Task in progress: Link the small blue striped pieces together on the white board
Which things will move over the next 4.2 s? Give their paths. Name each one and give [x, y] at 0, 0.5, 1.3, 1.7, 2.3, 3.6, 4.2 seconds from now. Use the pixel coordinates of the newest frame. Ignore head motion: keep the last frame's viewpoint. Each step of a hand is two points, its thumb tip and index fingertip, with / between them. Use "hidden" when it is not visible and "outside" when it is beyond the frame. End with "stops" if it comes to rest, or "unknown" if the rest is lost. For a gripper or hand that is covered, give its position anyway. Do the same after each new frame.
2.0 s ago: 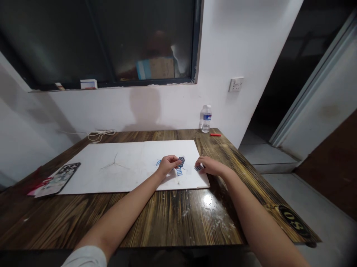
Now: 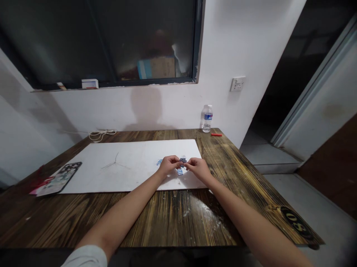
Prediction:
bunch of blue striped pieces: [182, 162] [179, 159] [178, 157] [178, 158] [178, 158] [183, 162] [172, 154]
left hand: [184, 163]/[180, 163] [180, 158]/[178, 159] [179, 156]/[176, 158] [179, 156]/[176, 158] [179, 157]/[176, 158] [184, 163]/[181, 165] [173, 153]/[170, 156]
right hand: [184, 163]/[187, 168] [181, 175]/[178, 167] [180, 175]/[176, 172] [184, 174]/[183, 172] [185, 170]/[188, 170] [184, 163]/[188, 165] [176, 172]/[173, 166]

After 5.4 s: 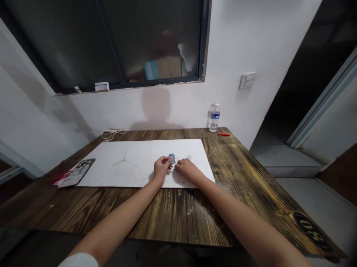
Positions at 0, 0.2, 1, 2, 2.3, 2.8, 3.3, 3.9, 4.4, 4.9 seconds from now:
bunch of blue striped pieces: [172, 159] [168, 164] [166, 167] [154, 162] [157, 162] [159, 164] [163, 164] [152, 161] stops
small blue striped piece: hidden hidden [180, 175] [180, 184] [186, 169] [174, 160] hidden hidden hidden hidden
left hand: [173, 158]/[170, 161] [169, 164]/[167, 167] [168, 168]/[164, 170] [155, 161]/[153, 165] [157, 161]/[155, 165] [159, 162]/[157, 166] [162, 165]/[162, 167] [152, 160]/[152, 163] stops
right hand: [177, 169]/[177, 169] [175, 174]/[178, 171] [184, 186]/[182, 179] [189, 188]/[185, 188] [188, 168]/[187, 170] [176, 161]/[175, 163] [166, 172]/[165, 172] [171, 162]/[169, 159] [167, 162]/[169, 163] [172, 165]/[173, 167]

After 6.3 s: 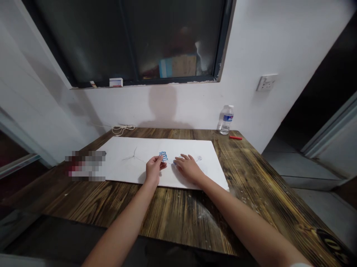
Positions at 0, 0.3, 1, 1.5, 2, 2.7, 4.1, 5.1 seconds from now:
bunch of blue striped pieces: [163, 156] [164, 157] [164, 157] [163, 157] [163, 156] [163, 156] [173, 160] [165, 156]
small blue striped piece: [175, 162] [176, 164] [180, 170] hidden hidden [171, 170] [181, 169] [181, 169]
left hand: [163, 156]/[162, 158] [164, 156]/[162, 158] [164, 156]/[162, 158] [164, 156]/[162, 159] [164, 156]/[162, 158] [163, 156]/[161, 158] [173, 160]/[171, 162] [164, 155]/[163, 157]
right hand: [179, 166]/[174, 161] [178, 169]/[178, 167] [178, 173]/[176, 168] [177, 175]/[178, 171] [177, 171]/[178, 170] [176, 170]/[174, 169] [177, 162]/[174, 162] [175, 176]/[175, 172]

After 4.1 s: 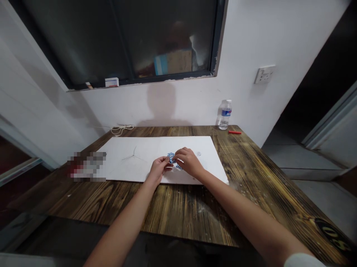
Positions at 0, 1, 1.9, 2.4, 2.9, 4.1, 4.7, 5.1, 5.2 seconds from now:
bunch of blue striped pieces: [171, 158] [163, 154] [163, 154] [170, 156] [173, 158] [168, 157] [170, 157] [169, 157] [168, 156]
small blue striped piece: [178, 167] [178, 167] [178, 167] [178, 167] [178, 167] [179, 167] [174, 157] hidden hidden
left hand: [171, 157]/[170, 159] [163, 154]/[161, 156] [163, 153]/[162, 156] [169, 156]/[167, 157] [174, 159]/[171, 159] [169, 156]/[167, 157] [171, 157]/[169, 158] [170, 156]/[168, 158] [168, 155]/[166, 157]
right hand: [176, 159]/[173, 160] [174, 173]/[175, 170] [175, 170]/[176, 170] [174, 158]/[176, 157] [174, 159]/[179, 162] [182, 170]/[181, 165] [174, 155]/[177, 158] [175, 157]/[177, 159] [176, 161]/[178, 160]

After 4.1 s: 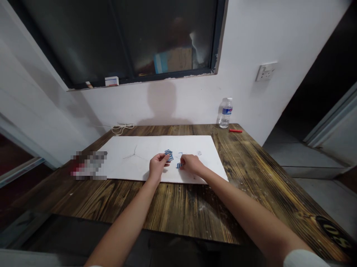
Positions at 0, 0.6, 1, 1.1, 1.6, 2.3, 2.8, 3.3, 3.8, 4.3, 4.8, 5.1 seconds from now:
small blue striped piece: [179, 165] [174, 156] hidden hidden hidden hidden hidden hidden hidden hidden hidden hidden
right hand: [182, 168]/[182, 164] [174, 154]/[178, 156] [175, 156]/[177, 158] [177, 159]/[178, 159] [178, 167]/[179, 166] [181, 168]/[181, 166] [182, 168]/[183, 166] [181, 164]/[178, 160] [176, 157]/[174, 158] [176, 156]/[168, 151] [185, 150]/[182, 142] [182, 153]/[179, 149]

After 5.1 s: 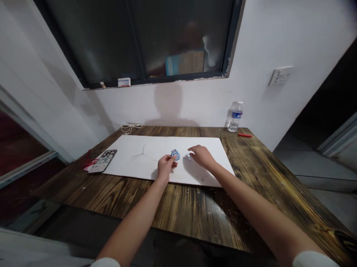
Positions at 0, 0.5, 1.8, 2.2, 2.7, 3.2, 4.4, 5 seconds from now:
right hand: [191, 154]/[188, 150] [185, 157]/[186, 158] [184, 153]/[184, 154] [189, 160]/[190, 161] [191, 161]/[189, 162] [190, 157]/[187, 154] [192, 152]/[190, 149] [190, 159]/[189, 159]

